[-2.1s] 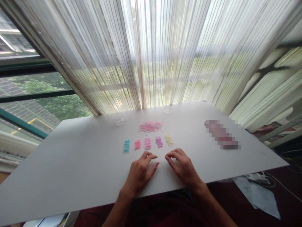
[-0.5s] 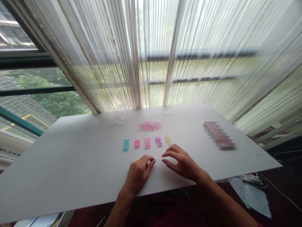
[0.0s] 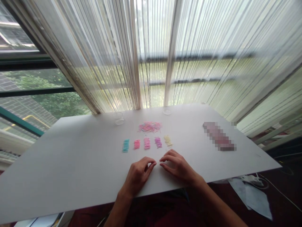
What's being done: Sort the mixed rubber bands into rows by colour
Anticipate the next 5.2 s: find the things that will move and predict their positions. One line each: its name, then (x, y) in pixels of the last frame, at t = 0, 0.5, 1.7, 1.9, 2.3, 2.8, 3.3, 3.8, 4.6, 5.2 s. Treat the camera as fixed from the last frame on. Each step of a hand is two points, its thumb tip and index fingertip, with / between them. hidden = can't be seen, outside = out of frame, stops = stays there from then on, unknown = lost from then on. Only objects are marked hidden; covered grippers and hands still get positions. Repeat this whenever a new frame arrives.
yellow rubber band: (159, 163) (159, 163) (170, 143) (170, 143) (170, 144) hidden hidden hidden hidden hidden
teal rubber band: (162, 164) (162, 164) (162, 164) (162, 164) (162, 164) (161, 162) (160, 164) (126, 150) (124, 150) hidden
left hand: (155, 164)/(156, 164) (155, 165)/(157, 162) (156, 166)/(157, 166) (156, 166)/(157, 166) (158, 167)/(158, 165) (158, 164)/(159, 165) (158, 165)/(158, 166) (125, 150)/(125, 151) (122, 148)/(122, 148) (140, 132)/(139, 124)
right hand: (162, 163)/(160, 163) (162, 162)/(160, 163) (173, 142)/(171, 144) (172, 142)/(171, 143) (174, 142)/(172, 143) (166, 162)/(162, 160) (163, 163)/(162, 164) (164, 161)/(162, 164) (164, 160)/(162, 163) (166, 130)/(165, 127)

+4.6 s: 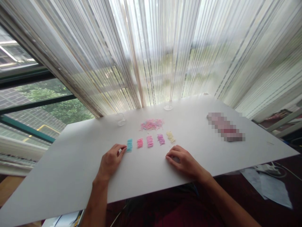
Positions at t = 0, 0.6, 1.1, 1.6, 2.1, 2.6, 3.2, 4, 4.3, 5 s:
clump of mostly pink rubber bands: hidden hidden hidden hidden hidden (154, 122) (150, 121) (150, 120) (151, 123) (158, 149)
left hand: (126, 148)/(126, 148) (142, 131)/(140, 124) (149, 125)/(147, 121) (154, 127)/(155, 120) (151, 122)/(153, 121) (151, 126)/(154, 121) (149, 119)/(151, 118) (148, 118)/(151, 118) (149, 121)/(152, 120) (155, 147)/(156, 152)
right hand: (168, 157)/(166, 160) (168, 126)/(167, 124) (156, 123)/(154, 121) (167, 121)/(165, 122) stops

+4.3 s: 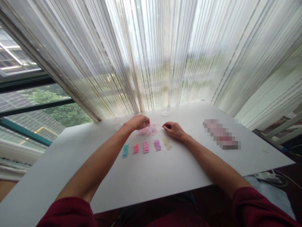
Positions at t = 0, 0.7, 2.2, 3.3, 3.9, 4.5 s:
clump of mostly pink rubber bands: (149, 128) (154, 155) (153, 166) stops
left hand: (146, 126)/(149, 125) (150, 153)/(151, 158) (139, 138)/(139, 136) (148, 135)/(143, 125) (149, 135)/(146, 124) (149, 135)/(148, 123)
right hand: (164, 127)/(162, 128) (164, 127)/(162, 128) (157, 133)/(156, 127) (152, 132)/(151, 125) (150, 135)/(149, 124) (150, 136)/(148, 124)

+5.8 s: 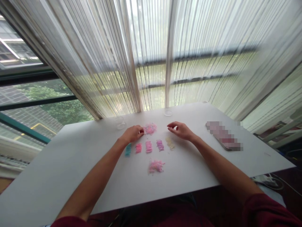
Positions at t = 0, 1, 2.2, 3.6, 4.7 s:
left hand: (143, 134)/(143, 135) (143, 136)/(142, 137) (154, 173)/(155, 172) stops
right hand: (169, 128)/(167, 128) (168, 128)/(166, 130) (159, 173)/(158, 174) (160, 172)/(159, 173) (161, 171)/(159, 173)

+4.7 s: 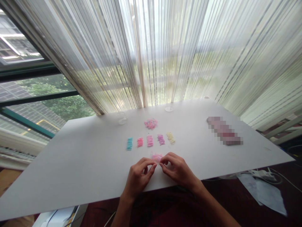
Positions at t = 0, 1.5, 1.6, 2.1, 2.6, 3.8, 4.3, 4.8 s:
yellow rubber band: (158, 163) (158, 162) (158, 163) (158, 162) (159, 159) (165, 158) (175, 140) (174, 140)
right hand: (162, 164)/(161, 165) (162, 163)/(161, 163) (162, 163)/(161, 163) (163, 163)/(161, 163) (164, 160)/(162, 160) (167, 158)/(166, 159) (176, 139)/(176, 140) (175, 139)/(174, 140)

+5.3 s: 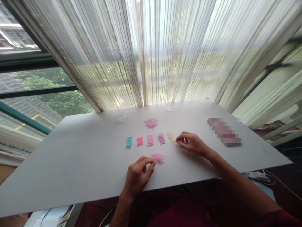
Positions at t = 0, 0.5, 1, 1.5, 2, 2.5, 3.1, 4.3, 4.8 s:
left hand: (154, 164)/(155, 164) (154, 163)/(155, 165) (153, 164)/(155, 164) (151, 161)/(152, 154) (152, 160)/(153, 159) (150, 159)/(151, 159) (151, 159)/(152, 156) (156, 163)/(157, 161) (157, 163)/(157, 162)
right hand: (177, 142)/(176, 144) (176, 145)/(173, 146) (177, 145)/(174, 146) (168, 158)/(165, 155) (161, 161)/(160, 157) (165, 158)/(164, 158) (166, 154)/(165, 156) (164, 161)/(162, 161) (164, 161)/(162, 161)

